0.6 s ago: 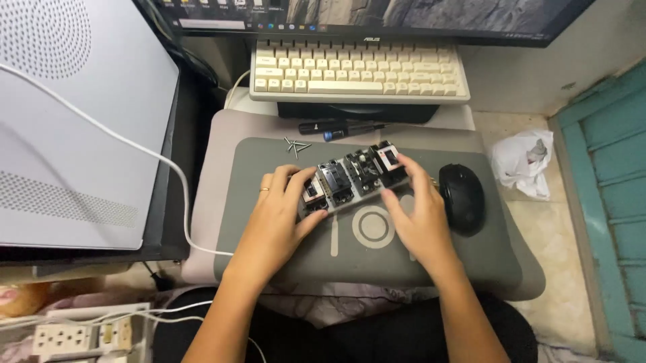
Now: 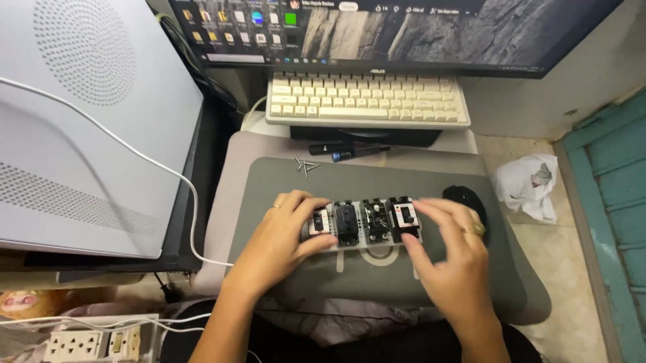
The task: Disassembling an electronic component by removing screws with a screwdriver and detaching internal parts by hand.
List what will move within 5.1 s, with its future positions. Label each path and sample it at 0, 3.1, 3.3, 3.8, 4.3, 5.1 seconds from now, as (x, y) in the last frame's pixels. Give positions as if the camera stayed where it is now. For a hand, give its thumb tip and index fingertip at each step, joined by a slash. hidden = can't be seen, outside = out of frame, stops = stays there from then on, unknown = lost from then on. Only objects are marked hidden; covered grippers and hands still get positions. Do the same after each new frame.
black circuit breaker with white label: (320, 223) (317, 226) (319, 227) (325, 230) (322, 238) (325, 236)
blue-capped precision screwdriver: (358, 153) (358, 153) (358, 153) (358, 153) (361, 164) (356, 179)
right hand: (408, 238)/(417, 206) (516, 218)/(500, 161) (401, 243)/(398, 208) (382, 254)/(392, 200) (386, 257)/(386, 207) (376, 249)/(373, 209)

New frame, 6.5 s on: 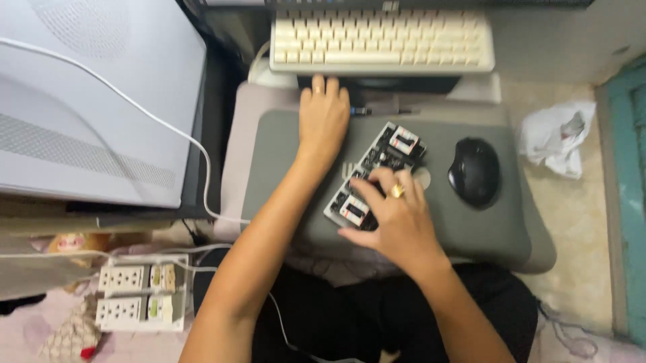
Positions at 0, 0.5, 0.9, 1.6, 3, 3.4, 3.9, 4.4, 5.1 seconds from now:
black circuit breaker with white label: (353, 211) (355, 216) (361, 208) (365, 206) (370, 205) (368, 206) (369, 207) stops
black-handled screwdriver: (328, 120) (315, 142) (308, 181) hidden (356, 182) (351, 180) (352, 189) (356, 188) (357, 190)
left hand: (338, 100)/(338, 99) (328, 145)/(318, 133) (326, 182)/(297, 151) (350, 186)/(347, 164) (354, 192)/(359, 177) (353, 188)/(354, 175) (355, 195)/(357, 184) (357, 194)/(360, 180) (361, 199)/(366, 191)
right hand: (344, 227)/(353, 184) (351, 232)/(344, 202) (355, 219)/(353, 192) (350, 214)/(354, 189) (354, 214)/(360, 188) (349, 215)/(356, 189) (350, 217)/(360, 198) (351, 216)/(354, 193) (347, 216)/(356, 199)

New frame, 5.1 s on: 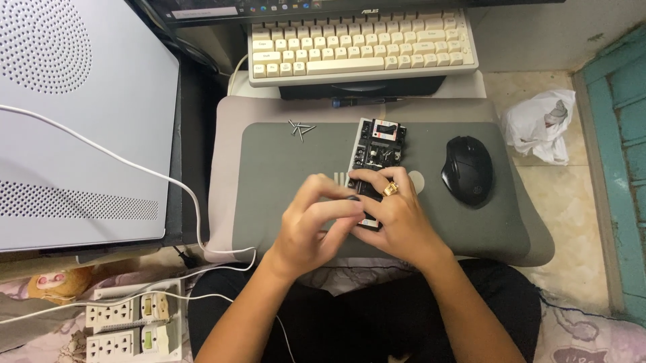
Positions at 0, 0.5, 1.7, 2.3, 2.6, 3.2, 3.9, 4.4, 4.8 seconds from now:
grey perforated mounting plate with circuit breakers: (376, 168) (375, 170) (370, 180) (370, 180) (370, 180) (370, 180) (370, 180) (367, 180) (376, 177)
black-handled screwdriver: (353, 203) (351, 200) hidden (279, 213) (232, 218) (205, 203) (326, 217) (400, 211) (403, 220)
left hand: (359, 212)/(364, 204) (354, 208)/(356, 190) (352, 215)/(343, 206) (295, 215)/(255, 213) (246, 220)/(192, 223) (209, 201)/(159, 207) (338, 223)/(306, 208) (404, 224)/(405, 207) (417, 233)/(433, 222)
right hand: (343, 225)/(351, 207) (343, 228)/(354, 206) (359, 211)/(341, 201) (350, 216)/(350, 214) (344, 209)/(349, 211) (282, 134)/(281, 138) (420, 219)/(387, 198) (377, 239)/(384, 212) (391, 234)/(398, 221)

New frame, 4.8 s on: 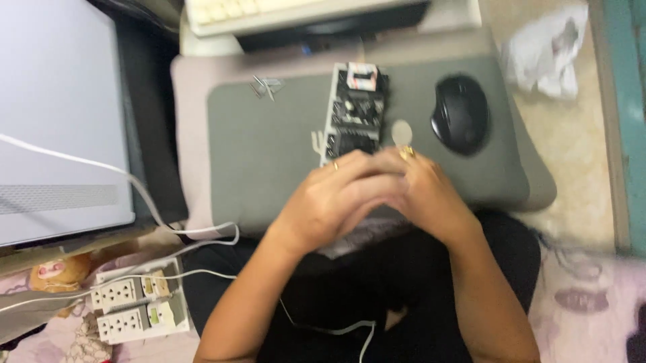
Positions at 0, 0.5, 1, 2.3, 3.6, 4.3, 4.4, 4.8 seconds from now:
grey perforated mounting plate with circuit breakers: (354, 129) (350, 136) (344, 139) (344, 136) (349, 136) (342, 138) (343, 139) (349, 140)
black-handled screwdriver: (370, 177) (373, 193) (364, 194) hidden hidden hidden hidden (359, 181)
left hand: (384, 192)/(404, 177) (369, 203)/(382, 187) (357, 201)/(366, 194) (347, 197)/(359, 191) (358, 197)/(364, 185) (364, 216)/(369, 208) (361, 215)/(374, 208) (355, 199)/(369, 185)
right hand: (376, 191)/(382, 176) (359, 195)/(370, 180) (368, 192)/(369, 184) (358, 184)/(372, 185) (367, 183)/(374, 183) (368, 182)/(365, 182) (369, 182)/(372, 182) (360, 191)/(371, 184)

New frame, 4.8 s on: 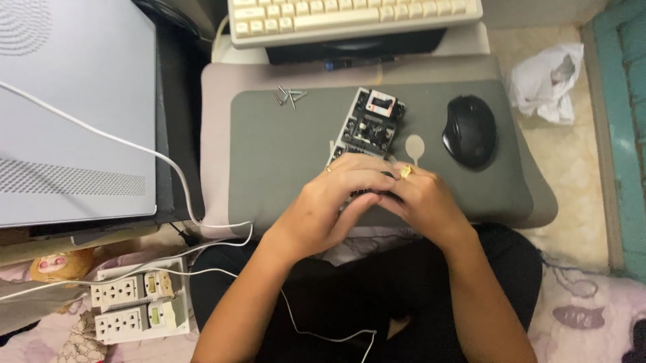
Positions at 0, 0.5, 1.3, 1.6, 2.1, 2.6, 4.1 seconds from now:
grey perforated mounting plate with circuit breakers: (363, 149) (363, 150) (363, 147) (360, 145) (364, 147) (364, 149) (349, 162)
black circuit breaker with white label: hidden hidden hidden hidden (352, 194) hidden (333, 199)
black-handled screwdriver: (384, 179) (388, 190) hidden hidden hidden hidden (248, 160)
left hand: (379, 196)/(393, 184) (391, 204)/(395, 192) (374, 210)/(388, 193) (383, 207)/(393, 188) (381, 202)/(390, 193) (377, 200)/(389, 181) (249, 162)/(198, 155)
right hand: (371, 197)/(383, 191) (368, 201)/(382, 186) (375, 188)/(382, 190) (376, 188)/(380, 191) (369, 191)/(380, 196) (367, 196)/(384, 202) (370, 233)/(388, 215)

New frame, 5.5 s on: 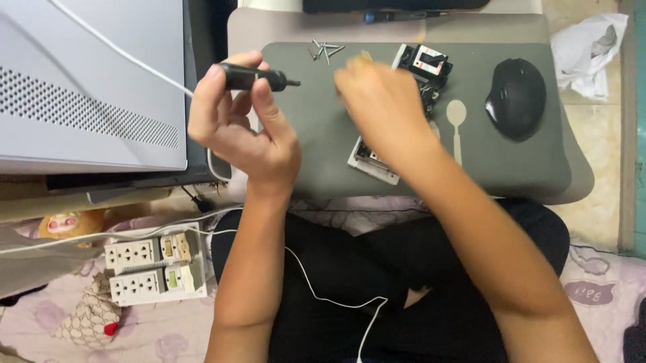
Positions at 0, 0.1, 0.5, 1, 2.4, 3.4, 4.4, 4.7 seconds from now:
grey perforated mounting plate with circuit breakers: (401, 114) (401, 114) (401, 114) (402, 113) (409, 131) (403, 136) (411, 136) (411, 136)
black circuit breaker with white label: (374, 155) (374, 155) (374, 155) (383, 161) (286, 19) stops
black-handled screwdriver: (254, 78) (257, 79) (287, 59) (355, 129) hidden hidden hidden hidden
small silver screw: (338, 93) (335, 86) (320, 54) hidden hidden hidden hidden hidden
left hand: (263, 81)/(217, 76) (264, 81)/(220, 76) (304, 111)/(323, 77) (383, 180)/(363, 132) (397, 135)/(392, 117) (391, 137)/(405, 119) (414, 151)/(415, 131) (420, 153)/(417, 141)
right hand: (344, 96)/(349, 93) (334, 67)/(342, 70) (381, 72)/(374, 57) (410, 122)/(397, 87) (390, 169)/(401, 135) (388, 168)/(389, 132) (419, 151)/(388, 123) (405, 136)/(390, 139)

